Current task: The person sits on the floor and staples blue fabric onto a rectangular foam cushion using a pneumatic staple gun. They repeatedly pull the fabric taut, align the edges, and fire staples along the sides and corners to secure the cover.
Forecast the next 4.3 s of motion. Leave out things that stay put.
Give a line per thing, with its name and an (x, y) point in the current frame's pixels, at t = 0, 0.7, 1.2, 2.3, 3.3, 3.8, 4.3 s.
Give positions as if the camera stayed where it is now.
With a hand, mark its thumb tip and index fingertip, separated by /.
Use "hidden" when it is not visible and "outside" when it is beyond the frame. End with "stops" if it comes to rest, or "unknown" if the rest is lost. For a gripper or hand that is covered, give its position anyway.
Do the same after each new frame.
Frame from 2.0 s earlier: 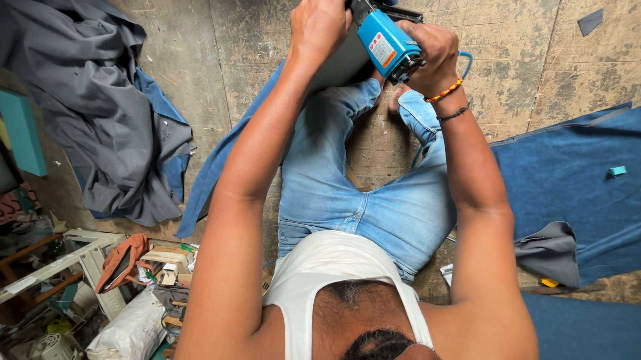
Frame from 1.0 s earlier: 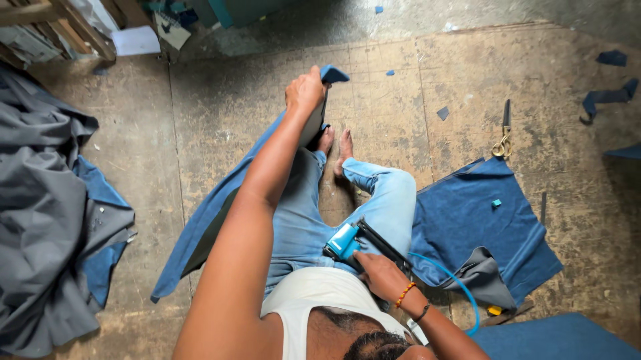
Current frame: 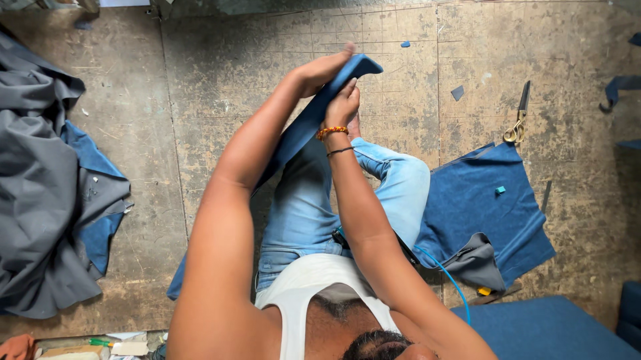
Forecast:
blue fabric-covered cushion panel: (288, 145) (285, 149) (291, 137) (286, 130) (268, 125) stops
blue pneumatic staple gun: (346, 239) (346, 239) (346, 239) (361, 235) (330, 87) (320, 91) (307, 94)
left hand: (360, 48)/(355, 50) (353, 83)/(368, 55) (346, 70)/(357, 46) (302, 83)/(327, 64) (282, 69)/(301, 45) (278, 77)/(297, 45) (277, 74)/(297, 46)
right hand: (361, 63)/(340, 67) (360, 74)/(346, 64) (356, 68)/(345, 68) (354, 262)/(366, 250) (329, 105)/(336, 98) (319, 109)/(323, 101) (308, 111)/(312, 103)

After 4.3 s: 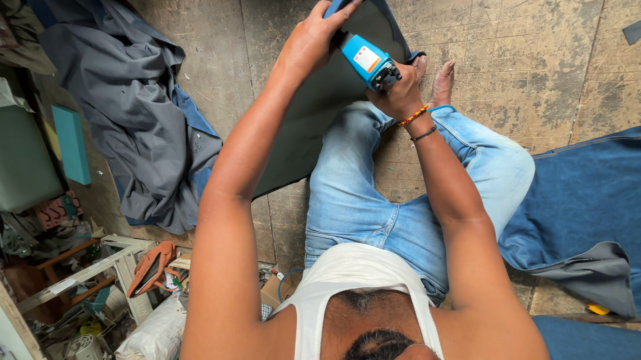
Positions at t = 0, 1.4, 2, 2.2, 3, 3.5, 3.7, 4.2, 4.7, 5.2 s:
blue fabric-covered cushion panel: (320, 100) (323, 118) (332, 94) (344, 83) (362, 82) (374, 67) (364, 82) (372, 64) (353, 90) (352, 82)
blue pneumatic staple gun: (369, 62) (417, 215) (411, 221) stops
left hand: (335, 38)/outside (297, 135)/(296, 91) (318, 81)/(319, 36) (333, 74)/(335, 30) (356, 6)/(368, 23) outside (412, 0)/outside outside (410, 7)/outside outside
right hand: (369, 84)/(373, 74) (415, 245)/(428, 236) (410, 148)/(409, 140) (414, 33)/(403, 39) outside outside outside outside outside (404, 196)/(415, 196)

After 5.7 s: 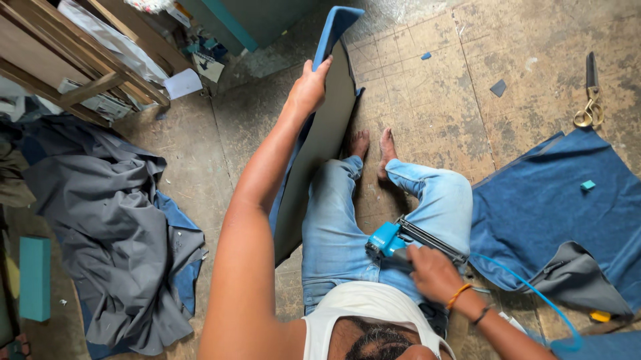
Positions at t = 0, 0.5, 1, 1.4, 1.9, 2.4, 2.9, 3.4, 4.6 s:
blue fabric-covered cushion panel: (316, 135) (308, 139) (301, 154) (298, 155) (302, 151) (317, 139) (303, 165) (304, 154) (347, 140)
blue pneumatic staple gun: (397, 245) (397, 86) (343, 92) (340, 104) (349, 91) (399, 245) (387, 258) stops
left hand: (316, 85)/(331, 56) (308, 88)/(319, 56) (302, 94)/(310, 66) (299, 106)/(303, 70) (303, 104)/(304, 72) (327, 93)/(328, 65) (324, 128)/(303, 91) (294, 150)/(286, 153) (337, 107)/(342, 103)
right hand: (411, 272)/(412, 253) (395, 120)/(401, 94) (340, 111)/(341, 94) (339, 121)/(340, 105) (362, 110)/(363, 92) (410, 279)/(405, 250) (386, 217)/(391, 217) (314, 102)/(313, 116) (368, 102)/(353, 111)

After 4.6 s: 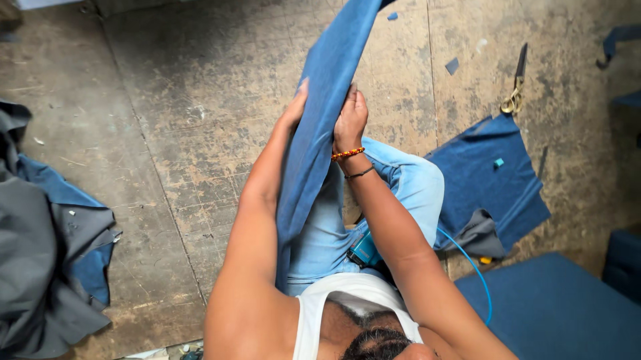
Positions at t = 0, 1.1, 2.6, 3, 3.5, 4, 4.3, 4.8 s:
blue fabric-covered cushion panel: (320, 115) (298, 140) (276, 138) (269, 135) (268, 141) (261, 148) (265, 139) (276, 129)
blue pneumatic staple gun: (367, 250) (367, 250) (377, 243) (363, 109) (302, 85) (303, 107) (354, 106) (373, 250)
left hand: (308, 69)/(309, 62) (320, 75)/(328, 39) (268, 84)/(280, 52) (258, 84)/(273, 47) (259, 93)/(274, 52) (254, 96)/(269, 53) (259, 96)/(272, 52) (290, 89)/(292, 37)
right hand: (358, 76)/(337, 84) (338, 77)/(322, 81) (389, 265)/(394, 247) (370, 134)/(374, 115) (313, 106)/(319, 99) (308, 124)/(314, 111) (368, 128)/(373, 106) (378, 281)/(374, 259)

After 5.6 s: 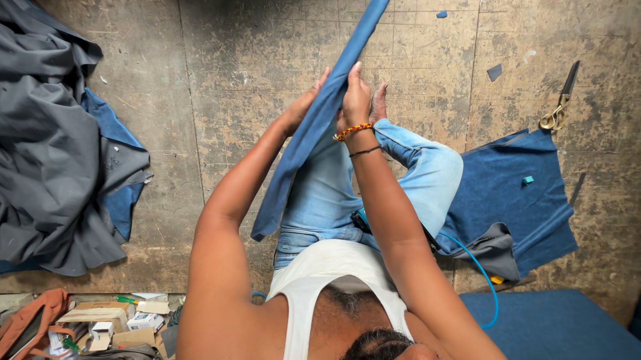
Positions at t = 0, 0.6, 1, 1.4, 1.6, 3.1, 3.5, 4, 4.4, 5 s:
blue fabric-covered cushion panel: (320, 110) (329, 115) (324, 116) (328, 109) (320, 119) (309, 112) (305, 108) (292, 114) (285, 116) (280, 121)
blue pneumatic staple gun: (365, 220) (365, 220) (365, 220) (365, 220) (365, 220) (365, 220) (379, 219) (397, 169) (360, 89) (336, 98)
left hand: (323, 73)/(336, 60) (349, 54)/(358, 37) (346, 93)/(358, 63) (351, 43)/(362, 22) (340, 90)/(349, 58) (317, 79)/(333, 45) (309, 75)/(324, 40) (294, 68)/(300, 37) (293, 77)/(299, 43) (293, 82)/(299, 52)
right hand: (361, 58)/(335, 66) (369, 66)/(357, 64) (364, 79)/(354, 74) (362, 74)/(344, 76) (359, 77)/(354, 66) (332, 64)/(321, 76) (373, 236)/(386, 231) (408, 208)/(417, 185) (361, 106)/(367, 92) (338, 112)/(341, 101)

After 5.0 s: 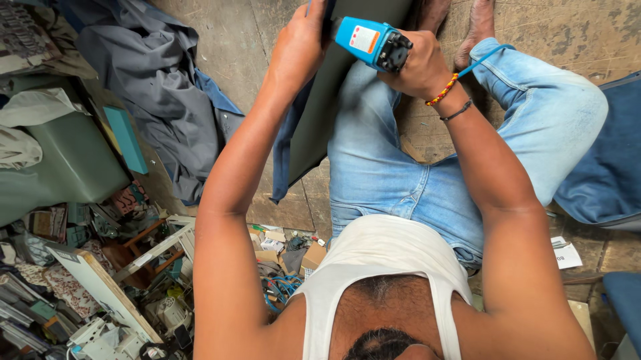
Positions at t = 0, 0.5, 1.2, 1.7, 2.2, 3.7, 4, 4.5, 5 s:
blue fabric-covered cushion panel: (319, 85) (328, 75) (343, 57) (333, 60) (347, 74) (347, 76) (352, 64) (341, 84) (333, 84)
blue pneumatic staple gun: (373, 44) (406, 1) (456, 192) (457, 207) stops
left hand: (327, 32)/outside (333, 31)/outside (358, 2)/outside (293, 11)/outside (325, 57)/(355, 25) (352, 66)/(372, 19) outside (352, 63)/(356, 13) (325, 60)/(338, 16)
right hand: (379, 63)/(380, 47) (430, 25)/(442, 4) (447, 232)/(448, 208) (384, 93)/(379, 93) (375, 36)/(360, 50) (375, 48)/(367, 44) (375, 35)/(364, 47) (366, 44)/(359, 42) (391, 124)/(400, 127)

